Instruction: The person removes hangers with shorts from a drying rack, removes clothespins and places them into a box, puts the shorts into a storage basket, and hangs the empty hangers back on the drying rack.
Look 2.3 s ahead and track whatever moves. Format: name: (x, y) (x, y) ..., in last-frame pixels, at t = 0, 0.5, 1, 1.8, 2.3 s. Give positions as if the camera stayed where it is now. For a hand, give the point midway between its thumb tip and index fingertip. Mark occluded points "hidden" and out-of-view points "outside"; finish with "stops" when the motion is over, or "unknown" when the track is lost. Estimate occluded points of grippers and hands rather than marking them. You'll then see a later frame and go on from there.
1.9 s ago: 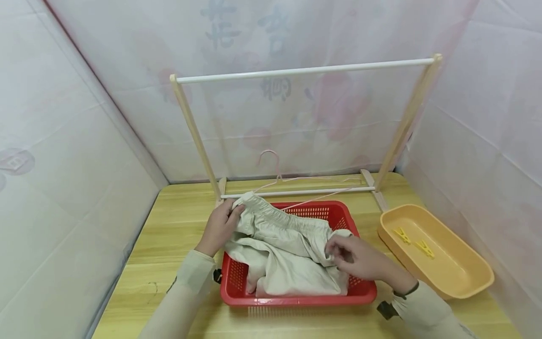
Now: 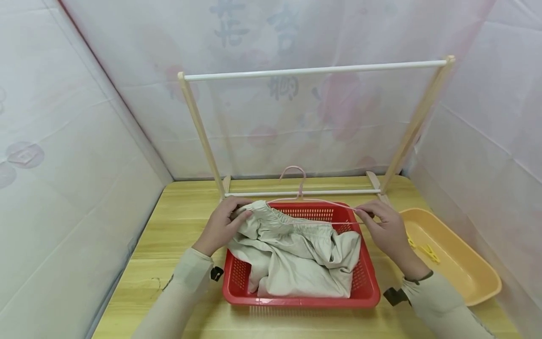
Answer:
pink wire hanger: (301, 209) (298, 211) (305, 211) (310, 214) (312, 215)
left hand: (259, 208) (259, 210) (254, 210) (246, 210) (243, 212)
right hand: (366, 214) (366, 217) (374, 218) (379, 223) (380, 223)

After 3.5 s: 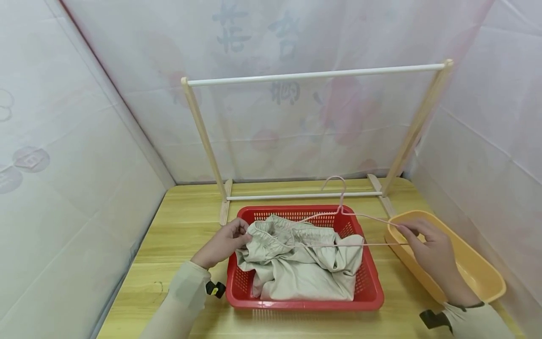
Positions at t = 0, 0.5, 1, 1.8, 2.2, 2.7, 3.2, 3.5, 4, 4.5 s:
pink wire hanger: hidden (347, 233) (348, 235) (351, 226) (352, 223) (345, 217) (369, 210) (389, 204) (378, 194) (360, 185)

